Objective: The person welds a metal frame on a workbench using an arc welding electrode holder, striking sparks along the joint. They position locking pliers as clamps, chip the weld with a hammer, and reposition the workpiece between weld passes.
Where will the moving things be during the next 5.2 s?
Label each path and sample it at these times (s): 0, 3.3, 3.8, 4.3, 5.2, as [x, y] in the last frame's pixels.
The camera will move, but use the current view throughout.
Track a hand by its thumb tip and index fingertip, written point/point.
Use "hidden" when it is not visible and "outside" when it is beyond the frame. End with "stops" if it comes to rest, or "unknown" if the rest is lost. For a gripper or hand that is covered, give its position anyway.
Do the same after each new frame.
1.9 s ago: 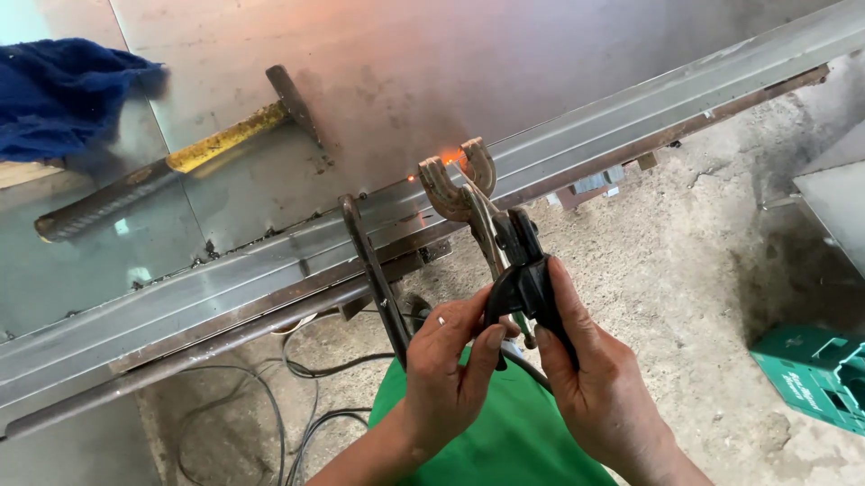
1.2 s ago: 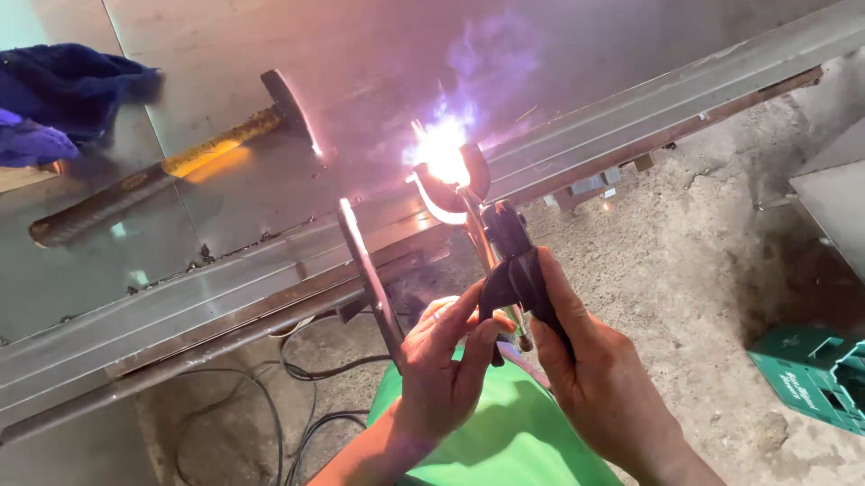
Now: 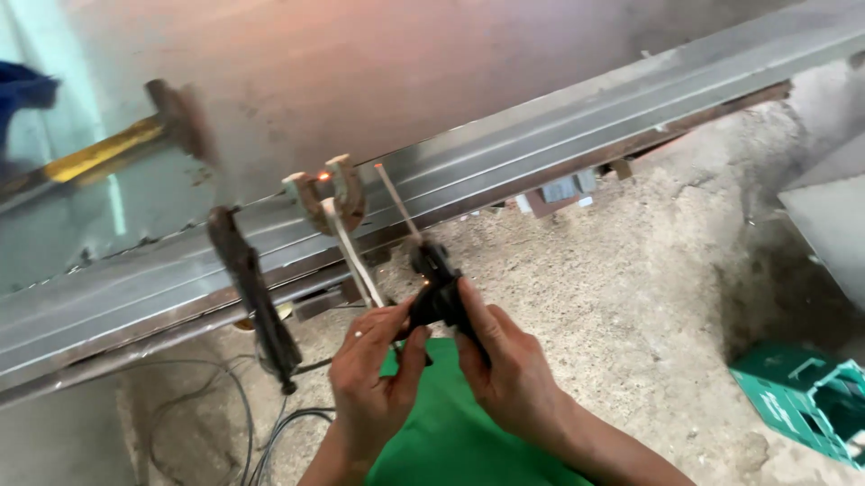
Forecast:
black welding electrode holder: [441, 292] hidden hidden [769, 14] [705, 279]
left hand: [422, 331]/[410, 299] [542, 153]/[554, 162] unknown
right hand: [463, 340]/[471, 277] outside/[839, 96] outside outside [754, 117]/[742, 123]

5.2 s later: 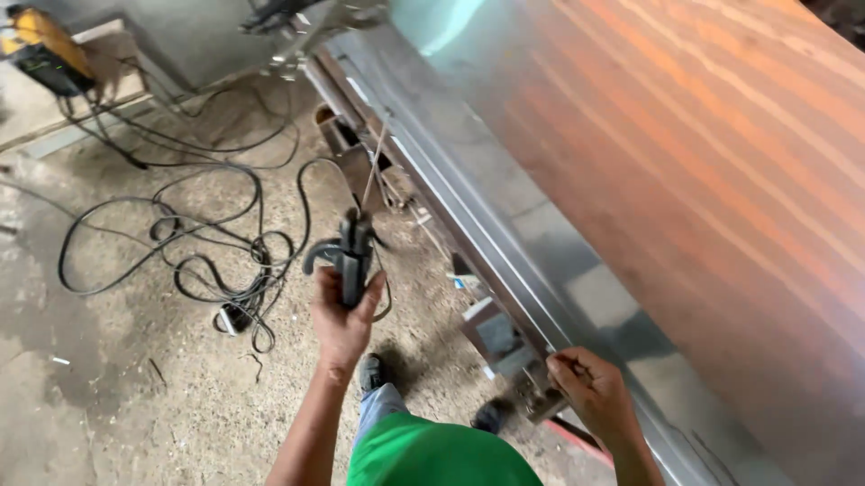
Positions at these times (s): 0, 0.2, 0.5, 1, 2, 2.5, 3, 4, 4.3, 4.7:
black welding electrode holder: [351, 257] [238, 194] [169, 26] outside outside outside stops
left hand: [381, 282]/[363, 280] [276, 223]/[265, 228] [205, 74]/[210, 85] outside outside/[353, 11] [300, 37]/[319, 44] [382, 199]/[385, 205] [548, 191]/[544, 210] [547, 205]/[546, 226] [590, 275]/[592, 281]
right hand: [555, 369]/[550, 369] [455, 315]/[452, 316] [340, 256]/[344, 260] [333, 173]/[338, 178] [338, 171]/[342, 181] [538, 246]/[528, 246] [611, 266]/[592, 266] [687, 356]/[655, 350] [673, 357]/[657, 351] [672, 365]/[665, 355]

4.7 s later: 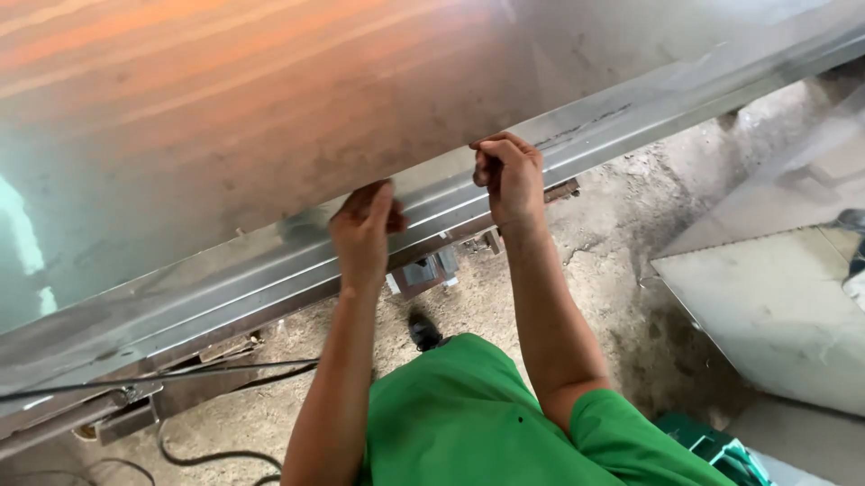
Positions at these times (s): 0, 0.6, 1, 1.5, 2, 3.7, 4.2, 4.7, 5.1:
left hand: [385, 189]/[392, 187] [405, 255]/[402, 259] [267, 434]/[270, 436] outside outside unknown
right hand: [489, 143]/[479, 146] [516, 131]/[513, 148] [382, 250]/[390, 260] outside outside outside outside outside outside

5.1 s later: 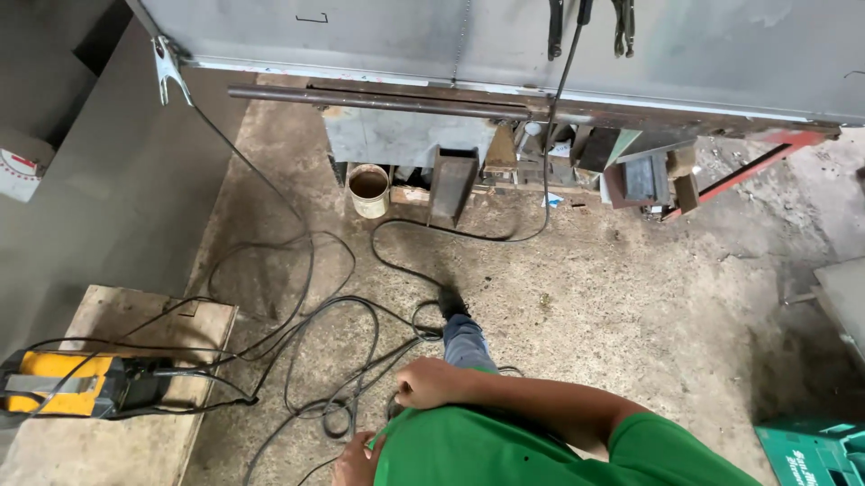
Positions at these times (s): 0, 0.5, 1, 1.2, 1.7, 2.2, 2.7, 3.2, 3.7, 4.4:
black locking pliers: [556, 27] [556, 27] [556, 11] [548, 8] [551, 30] [567, 130] [730, 147] [689, 148] [591, 142] [750, 114]
left hand: [383, 434]/[371, 431] [457, 279]/[446, 275] [572, 26]/[549, 17] [561, 30]/[544, 30] [573, 26]/[561, 34] [578, 140]/[566, 140] [742, 158]/[721, 155] [737, 159]/[671, 146] [611, 166]/[579, 161] [673, 140]/[651, 140]
right hand: [401, 400]/[409, 394] [515, 207]/[514, 213] [556, 56]/[543, 55] [548, 51]/[537, 53] [530, 86]/[530, 87] [562, 138]/[551, 151] [717, 156]/[692, 155] [681, 171]/[665, 166] [595, 143]/[579, 139] [745, 116]/[735, 118]

